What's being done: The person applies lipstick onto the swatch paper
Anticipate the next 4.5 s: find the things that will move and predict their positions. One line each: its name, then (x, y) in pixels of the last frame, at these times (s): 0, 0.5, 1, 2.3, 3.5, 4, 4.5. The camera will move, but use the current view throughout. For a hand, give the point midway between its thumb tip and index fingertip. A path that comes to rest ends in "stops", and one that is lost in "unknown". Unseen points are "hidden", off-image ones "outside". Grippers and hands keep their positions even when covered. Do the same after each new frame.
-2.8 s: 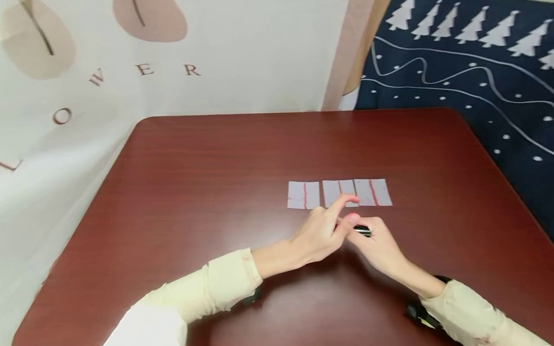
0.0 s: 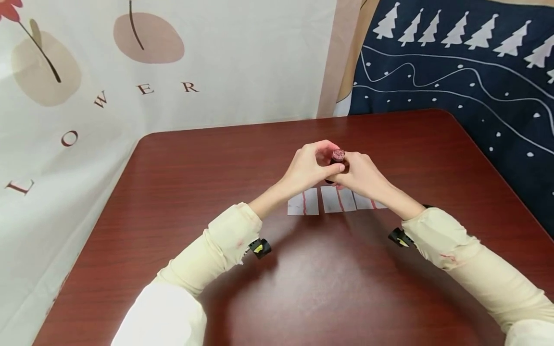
black lipstick tube: (337, 164) (333, 160) (333, 159) (325, 168) stops
left hand: (337, 161) (332, 156) (332, 154) (324, 167) (295, 171) (287, 180) (281, 196)
right hand: (323, 171) (324, 166) (326, 164) (320, 173) (379, 182) (378, 189) (379, 196)

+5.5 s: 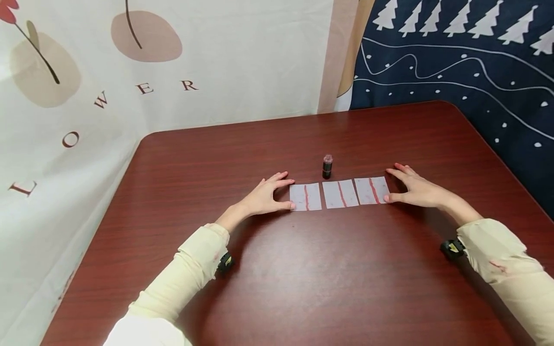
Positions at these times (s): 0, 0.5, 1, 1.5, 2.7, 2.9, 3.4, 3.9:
left hand: (287, 193) (264, 179) (233, 196) (240, 201) (280, 214) (283, 214) (283, 208) (322, 211)
right hand: (381, 184) (387, 177) (414, 177) (412, 192) (386, 200) (379, 202) (379, 197) (380, 193)

